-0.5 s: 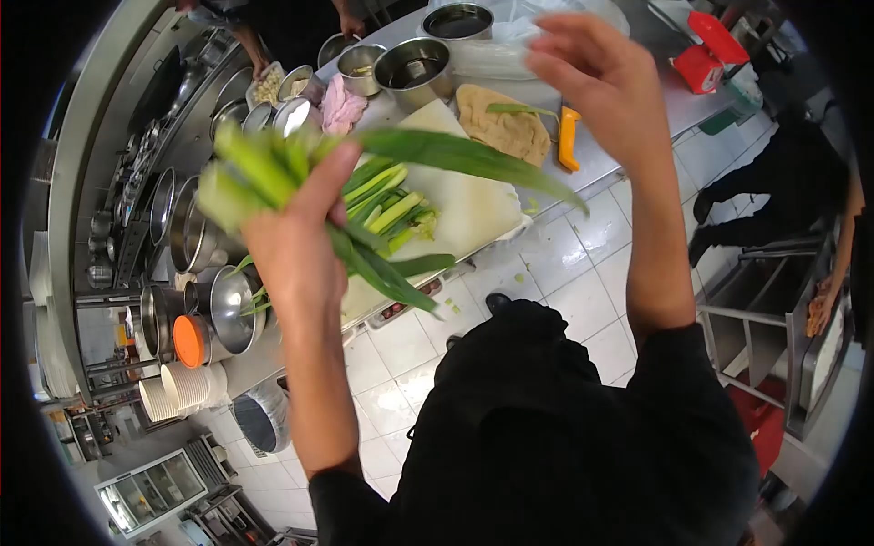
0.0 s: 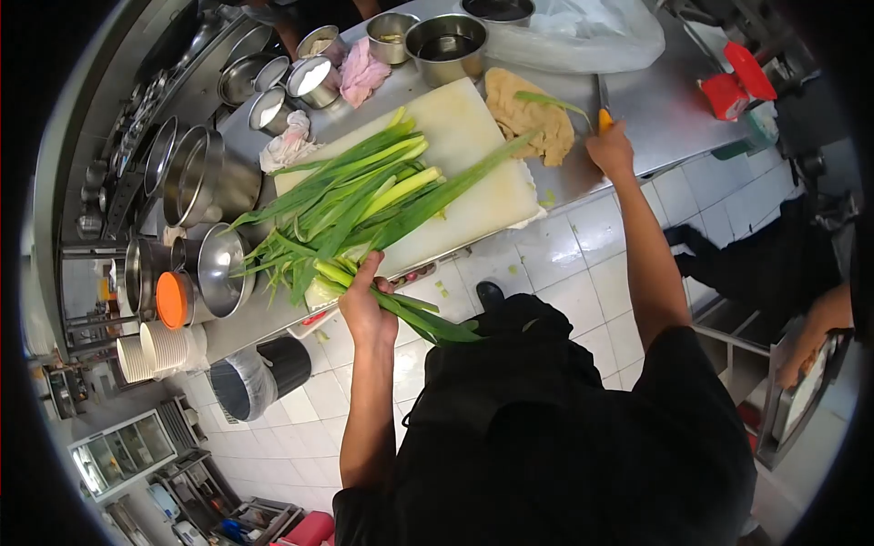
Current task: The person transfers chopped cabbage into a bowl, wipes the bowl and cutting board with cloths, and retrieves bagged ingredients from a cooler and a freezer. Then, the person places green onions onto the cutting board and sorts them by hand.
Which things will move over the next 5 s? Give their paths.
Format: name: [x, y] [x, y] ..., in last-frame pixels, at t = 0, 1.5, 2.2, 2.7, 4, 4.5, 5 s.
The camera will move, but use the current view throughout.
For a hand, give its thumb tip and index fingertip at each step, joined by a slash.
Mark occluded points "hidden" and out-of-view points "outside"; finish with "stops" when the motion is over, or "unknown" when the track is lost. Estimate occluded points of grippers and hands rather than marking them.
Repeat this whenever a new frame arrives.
bunch of green onions: [376, 289] [346, 240] [393, 203] [665, 88] [654, 104] stops
orange-handled knife: [604, 112] [639, 141] [623, 116] stops
green onion leaf scraps: [546, 101] [546, 101] [541, 98] [702, 186] [325, 361] hidden hidden
single long green onion: hidden hidden hidden hidden [334, 243] [334, 243] [363, 225]
left hand: [375, 257]/[369, 253] [300, 202]/[316, 192] [426, 69]/[432, 83] [709, 78]/[700, 77] [302, 355]/[307, 349] [150, 395]/[152, 397] [379, 226]/[379, 204]
right hand: [594, 140]/[613, 130] [633, 184]/[647, 169] [575, 112]/[568, 103] [703, 197]/[702, 190] [486, 208]/[475, 190] [471, 258]/[468, 244] [433, 192]/[421, 173]

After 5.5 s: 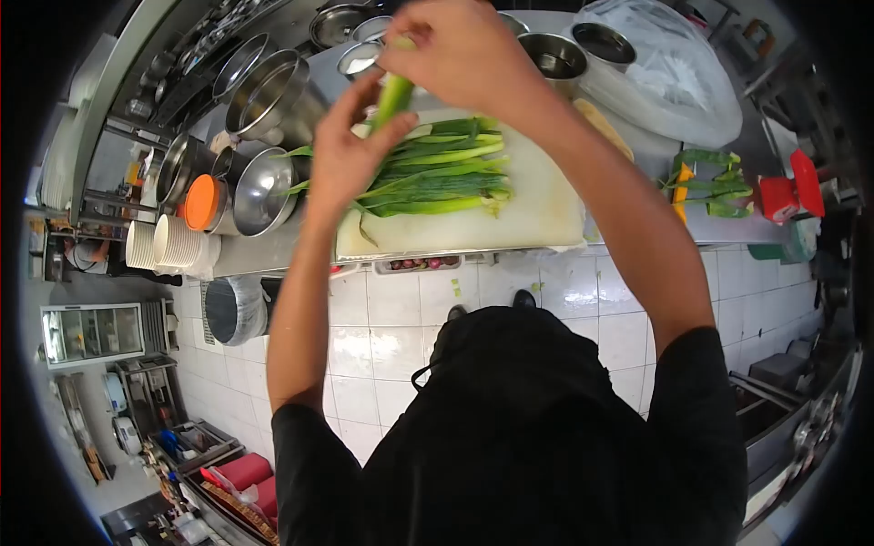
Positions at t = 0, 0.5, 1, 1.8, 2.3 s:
single long green onion: [391, 106] [321, 76] [668, 146] hidden hidden
left hand: [407, 117]/[384, 86] [230, 27]/[248, 15] [722, 146]/[707, 121] [458, 233]/[455, 221] [383, 195]/[372, 171]
right hand: [393, 57]/[398, 36] [646, 164]/[646, 153] [708, 193]/[712, 169] [587, 166]/[584, 156] [428, 147]/[415, 128]

